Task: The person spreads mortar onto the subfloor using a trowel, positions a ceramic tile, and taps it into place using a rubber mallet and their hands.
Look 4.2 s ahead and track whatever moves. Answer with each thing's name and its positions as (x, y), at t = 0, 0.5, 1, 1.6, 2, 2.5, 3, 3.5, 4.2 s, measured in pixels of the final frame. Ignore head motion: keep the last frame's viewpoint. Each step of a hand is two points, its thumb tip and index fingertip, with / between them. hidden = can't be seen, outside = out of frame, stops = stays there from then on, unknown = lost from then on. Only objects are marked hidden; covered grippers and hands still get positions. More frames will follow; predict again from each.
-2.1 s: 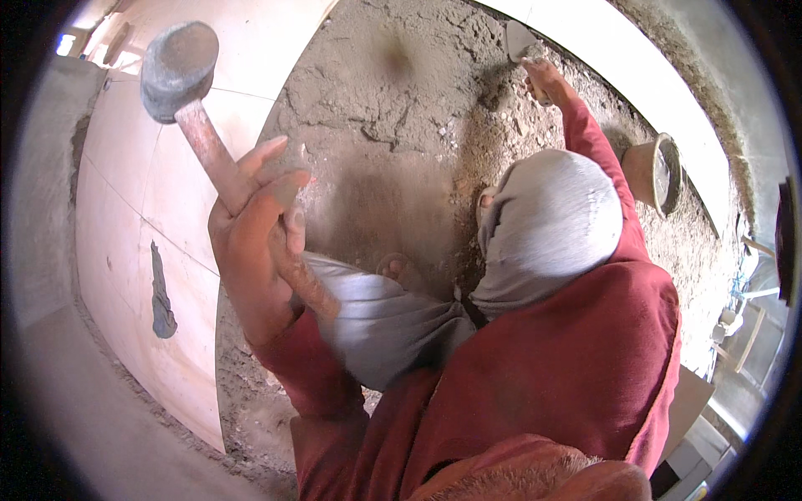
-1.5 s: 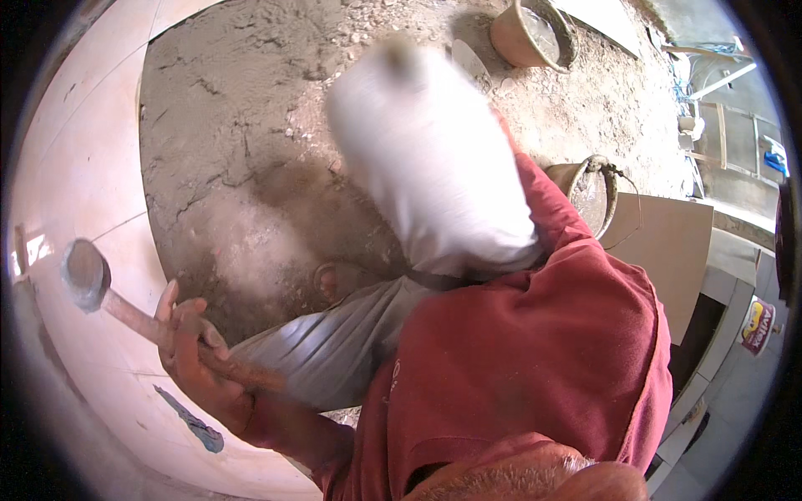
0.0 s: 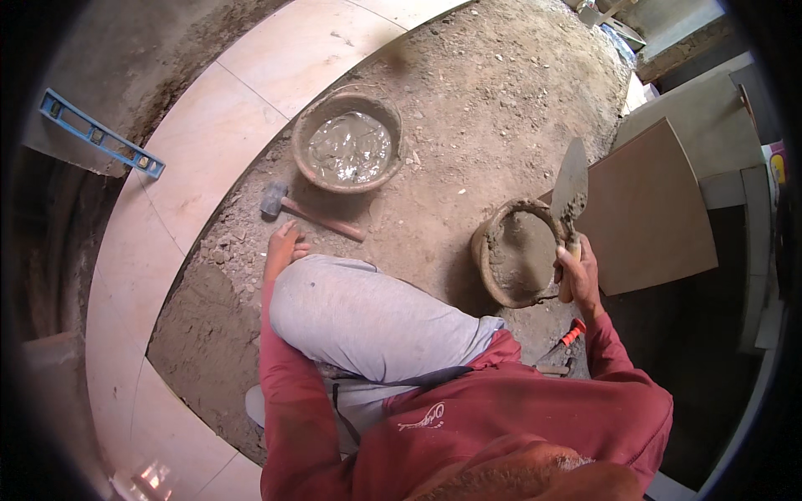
steel trowel with wooden handle: (570, 210) (521, 168) (475, 186) (263, 429) (204, 462) (202, 374) (205, 409) (256, 434) (268, 460)
mortar bucket with wire handle: (519, 253) (502, 237) (501, 264) (272, 403) (271, 424) (257, 385) (229, 439) (301, 447) (321, 454)
left hand: (295, 228)/(294, 222) (249, 284)/(249, 272) (295, 287)/(308, 277) (297, 350)/(297, 335) (291, 430)/(269, 418) (279, 454)/(269, 435) outside (328, 500)/(313, 489) (359, 494)/(339, 494)
right hand: (563, 248)/(563, 240) (523, 197)/(524, 202) (472, 177)/(477, 190) (224, 435)/(234, 438) (208, 463)/(213, 457) (213, 381)/(211, 370) (180, 413)/(184, 414) (278, 436)/(277, 429) (280, 455)/(281, 449)

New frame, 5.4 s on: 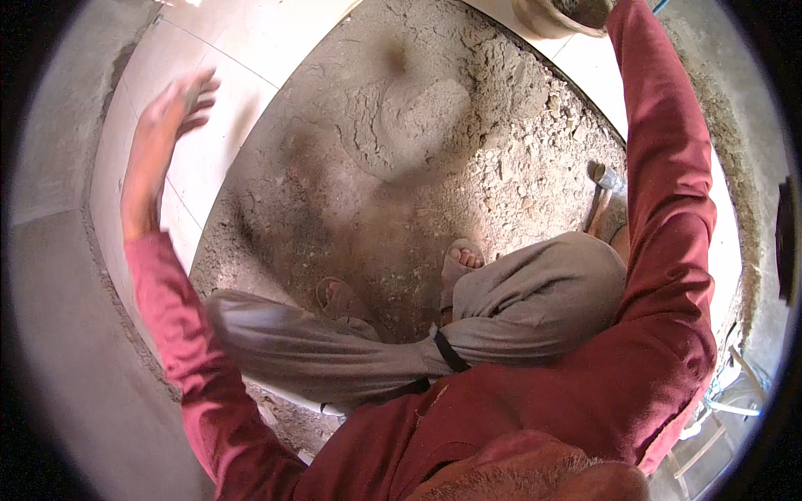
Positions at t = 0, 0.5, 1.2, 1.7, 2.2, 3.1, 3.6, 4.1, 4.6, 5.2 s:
steel trowel with wooden handle: hidden (549, 17) (483, 93) (522, 71) (531, 75) (474, 50) (471, 77) (395, 121) (387, 154) (308, 100)
mortar bucket with wire handle: (566, 14) hidden hidden hidden hidden hidden hidden outside stops
left hand: (191, 85)/(211, 74) (255, 177)/(255, 161) (267, 150)/(266, 137) (259, 161)/(258, 146) (241, 162)/(244, 146) (266, 158)/(266, 145) (248, 171)/(248, 159) (240, 161)/(245, 142) (231, 177)/(236, 158) (272, 187)/(269, 175)
right hand: outside outside (502, 128)/(508, 121) (532, 90)/(540, 82) (551, 89)/(557, 92) (505, 66)/(502, 49) (468, 75)/(478, 79) (412, 133)/(417, 119) (382, 181)/(393, 186) (326, 108)/(339, 101)

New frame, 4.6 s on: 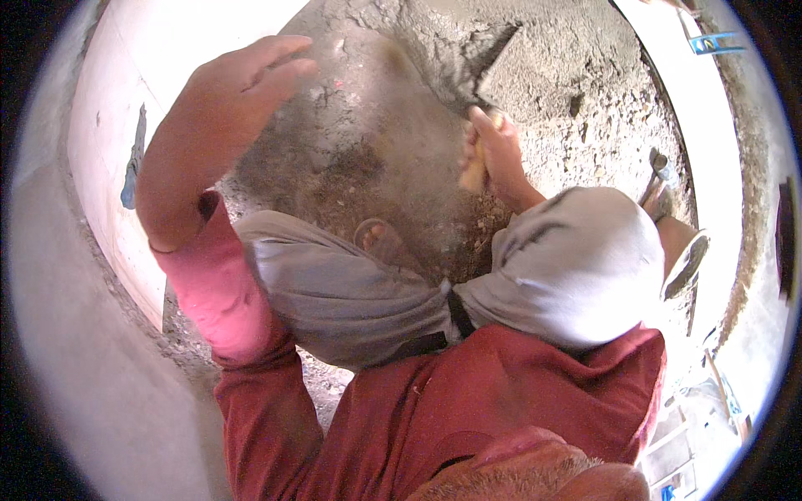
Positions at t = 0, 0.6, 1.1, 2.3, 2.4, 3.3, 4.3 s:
steel trowel with wooden handle: (482, 85) outside outside outside outside outside outside
left hand: (297, 71)/(298, 46) (366, 97)/(352, 79) (461, 142)/(450, 141) (385, 267)/(377, 215) (370, 267)/(358, 218) (346, 268)/(335, 222) (351, 263)/(336, 215)
right hand: (473, 115)/(480, 123) (415, 12)/(426, 9) outside outside outside outside outside

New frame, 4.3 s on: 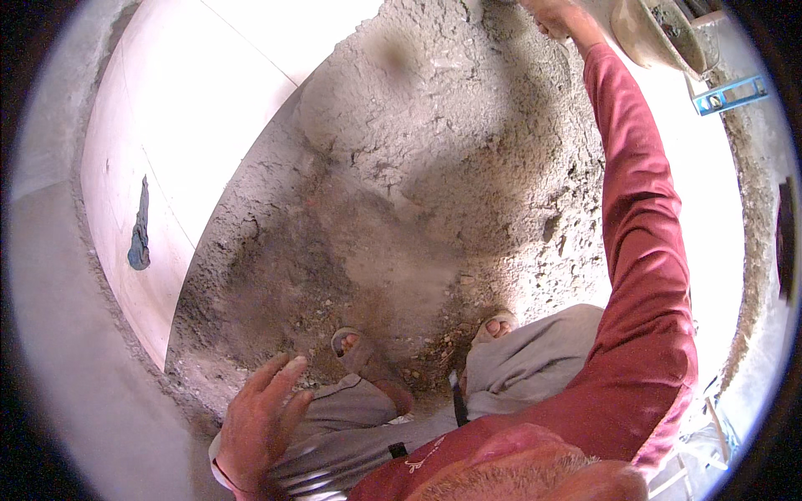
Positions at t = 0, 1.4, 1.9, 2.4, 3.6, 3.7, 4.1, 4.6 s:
steel trowel with wooden handle: (516, 4) (621, 66) (605, 48) (551, 137) (598, 106) (579, 87) (600, 101) (599, 128)
left hand: (308, 402)/(297, 365) (320, 394)/(318, 353) (323, 399)/(317, 362) (338, 402)/(333, 361) (351, 368)/(347, 325) (363, 359)/(362, 316) (386, 333)/(385, 292) (404, 318)/(405, 277)
right hand: (529, 11)/(531, 14) (650, 95)/(658, 95) (624, 58)/(634, 52) (605, 171)/(602, 128) (606, 133)/(593, 134) (574, 103)/(563, 104) (601, 119)/(586, 118) (608, 153)/(596, 149)

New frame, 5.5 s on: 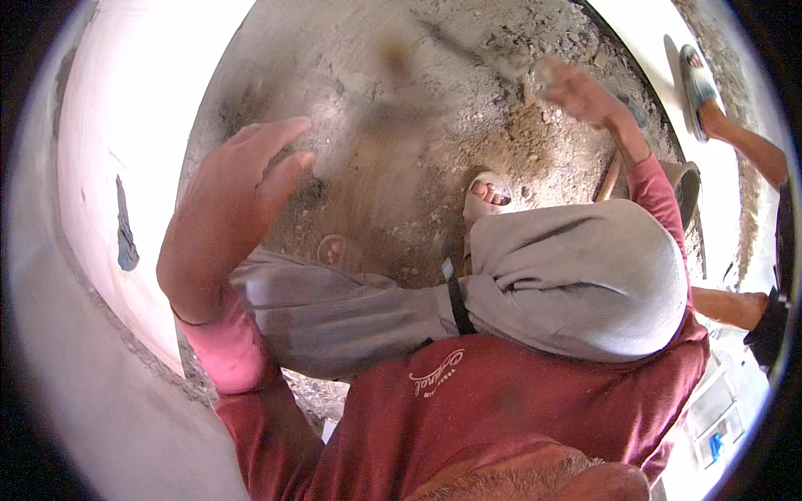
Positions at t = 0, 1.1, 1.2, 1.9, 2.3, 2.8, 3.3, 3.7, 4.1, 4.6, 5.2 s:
steel trowel with wooden handle: (489, 63) (417, 38) (428, 43) (384, 32) outside outside outside (283, 33) (300, 19) (325, 0) outside
left hand: (298, 160)/(294, 127) (285, 157)/(283, 120) (283, 157)/(281, 120) (379, 362)/(378, 312) (404, 379)/(395, 324) (371, 340)/(346, 295) (385, 343)/(361, 295) (395, 342)/(367, 295) (399, 343)/(376, 294) (403, 343)/(374, 293) (401, 361)/(376, 307)
right hand: (544, 98)/(535, 66) (469, 33)/(450, 15) (476, 41)/(453, 21) (453, 17)/(425, 8) outside outside outside (294, 12)/outside (319, 4)/outside outside outside

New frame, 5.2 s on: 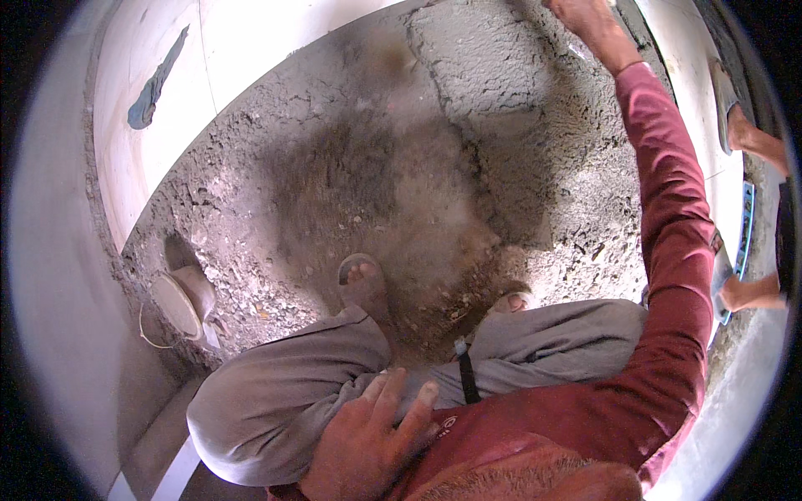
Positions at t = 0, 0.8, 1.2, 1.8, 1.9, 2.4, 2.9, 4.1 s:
steel trowel with wooden handle: (536, 5) (643, 37) (669, 71) (694, 94) (670, 60) (605, 33) (624, 35) hidden
left hand: (421, 443)/(423, 392) (422, 421)/(421, 367) (425, 418)/(437, 370) (427, 400)/(433, 348) (421, 399)/(425, 349) (378, 382)/(373, 338) (393, 380)/(397, 333) (369, 386)/(368, 339)
right hand: outside (665, 45)/(669, 50) (671, 89)/(676, 77) (685, 120)/(694, 113) (665, 77)/(675, 68) (618, 58)/(622, 47) (643, 34)/(639, 27) (665, 30)/(667, 33)

